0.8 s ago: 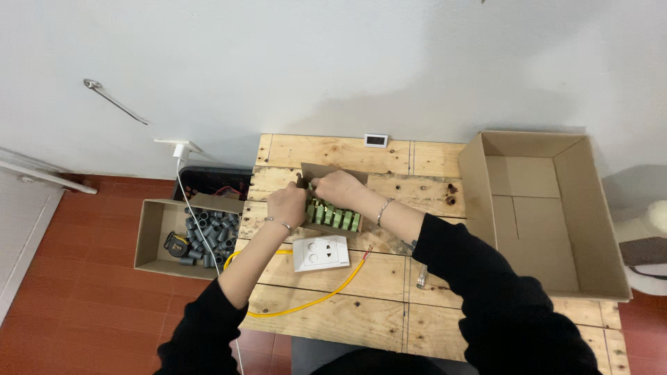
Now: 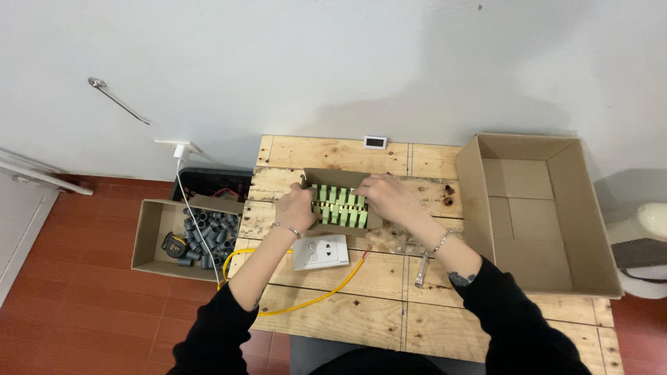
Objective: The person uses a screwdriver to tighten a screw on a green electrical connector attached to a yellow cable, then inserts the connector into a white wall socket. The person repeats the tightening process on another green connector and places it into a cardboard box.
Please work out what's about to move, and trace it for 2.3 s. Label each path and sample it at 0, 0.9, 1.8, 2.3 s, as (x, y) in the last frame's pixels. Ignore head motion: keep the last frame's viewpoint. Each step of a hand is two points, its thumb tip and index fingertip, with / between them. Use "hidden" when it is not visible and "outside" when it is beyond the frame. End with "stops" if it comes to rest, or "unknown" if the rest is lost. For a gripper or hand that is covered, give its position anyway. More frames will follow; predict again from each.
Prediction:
left hand: (318, 217)/(312, 195) (314, 223)/(306, 199) (325, 208)/(330, 190) (341, 226)/(331, 191)
right hand: (368, 201)/(358, 195) (370, 216)/(364, 199) (357, 239)/(364, 209) (359, 232)/(363, 202)

